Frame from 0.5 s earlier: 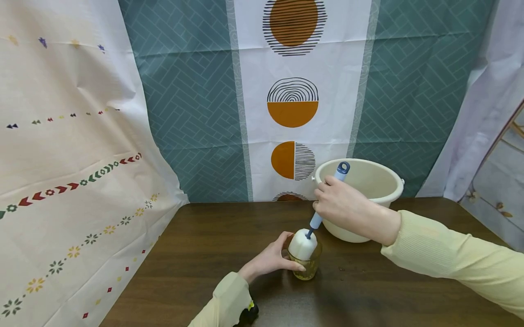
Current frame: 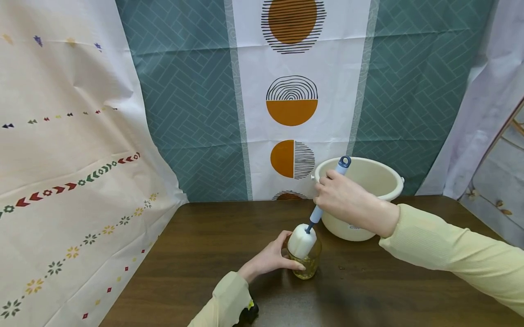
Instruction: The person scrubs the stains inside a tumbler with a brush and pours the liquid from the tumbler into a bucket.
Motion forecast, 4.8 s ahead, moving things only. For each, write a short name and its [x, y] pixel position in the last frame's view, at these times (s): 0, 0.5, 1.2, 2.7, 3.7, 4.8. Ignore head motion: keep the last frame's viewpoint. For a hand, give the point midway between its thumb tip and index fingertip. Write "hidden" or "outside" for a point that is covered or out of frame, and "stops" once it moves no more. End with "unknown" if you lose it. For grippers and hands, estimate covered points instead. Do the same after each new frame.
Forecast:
sponge brush with blue handle: [316, 215] [319, 212] [325, 212] [335, 217] [332, 223] [324, 219]
right hand: [326, 202] [329, 199] [337, 200] [348, 208] [345, 214] [337, 208]

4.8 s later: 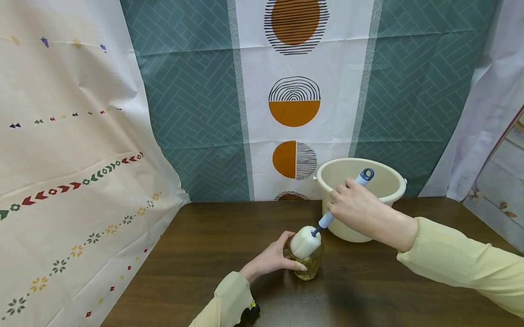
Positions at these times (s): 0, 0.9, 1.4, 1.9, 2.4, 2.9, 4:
sponge brush with blue handle: [326, 220] [323, 224] [321, 228] stops
right hand: [339, 209] [334, 210] [331, 213] stops

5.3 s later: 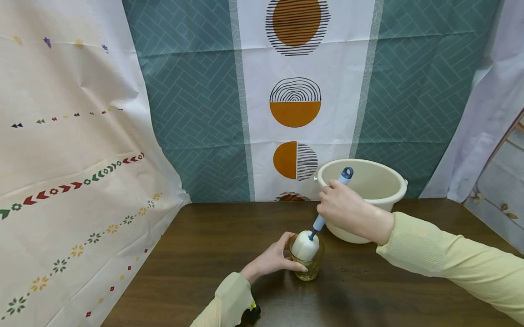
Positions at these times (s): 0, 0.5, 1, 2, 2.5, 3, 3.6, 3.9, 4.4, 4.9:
sponge brush with blue handle: [319, 223] [323, 220] [327, 221] [330, 223] [330, 226] [328, 226] [321, 222] [322, 219] [326, 218] [331, 218]
right hand: [329, 209] [334, 207] [336, 206] [341, 211] [343, 213] [341, 213] [332, 209] [333, 208] [336, 206] [344, 208]

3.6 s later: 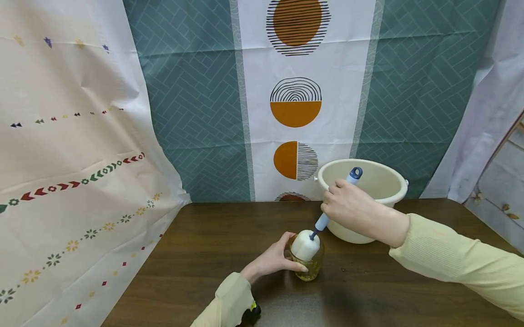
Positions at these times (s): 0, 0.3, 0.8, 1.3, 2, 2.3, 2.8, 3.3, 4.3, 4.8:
sponge brush with blue handle: [323, 222] [324, 219] [328, 217] [332, 217] [332, 222] [333, 225] [332, 227] [330, 225] [323, 229] [322, 232]
right hand: [333, 208] [335, 207] [338, 206] [345, 207] [346, 211] [346, 213] [344, 216] [337, 220] [330, 222] [329, 217]

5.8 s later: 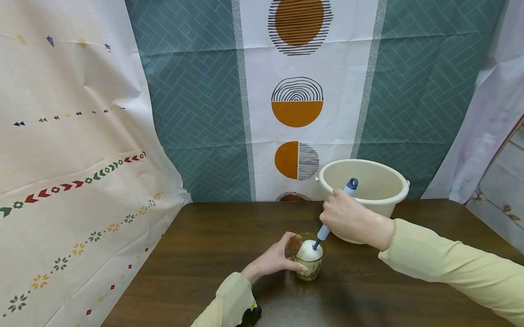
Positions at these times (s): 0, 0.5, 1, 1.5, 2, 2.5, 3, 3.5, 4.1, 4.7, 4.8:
sponge brush with blue handle: [323, 233] [322, 227] [324, 224] [326, 223] [330, 222] [333, 227] [330, 228] [323, 223] [326, 218] [330, 215] [332, 215]
right hand: [331, 219] [330, 216] [332, 213] [334, 212] [339, 214] [341, 220] [339, 221] [332, 212] [331, 213] [337, 211] [339, 211]

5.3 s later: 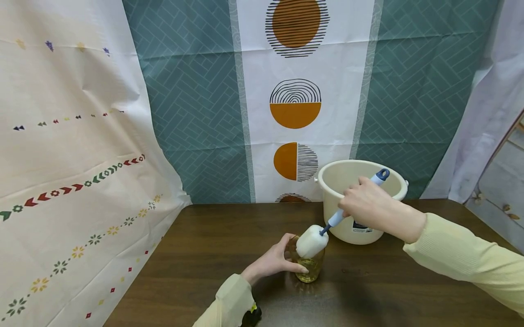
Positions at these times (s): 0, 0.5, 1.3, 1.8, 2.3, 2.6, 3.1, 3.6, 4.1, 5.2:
sponge brush with blue handle: [337, 218] [340, 223] [342, 229] [346, 229] [356, 233] [359, 237] [362, 238] [372, 237] [399, 241] [403, 268]
right hand: [343, 215] [347, 220] [350, 228] [356, 230] [368, 235] [369, 241] [373, 246] [382, 243] [408, 246] [412, 273]

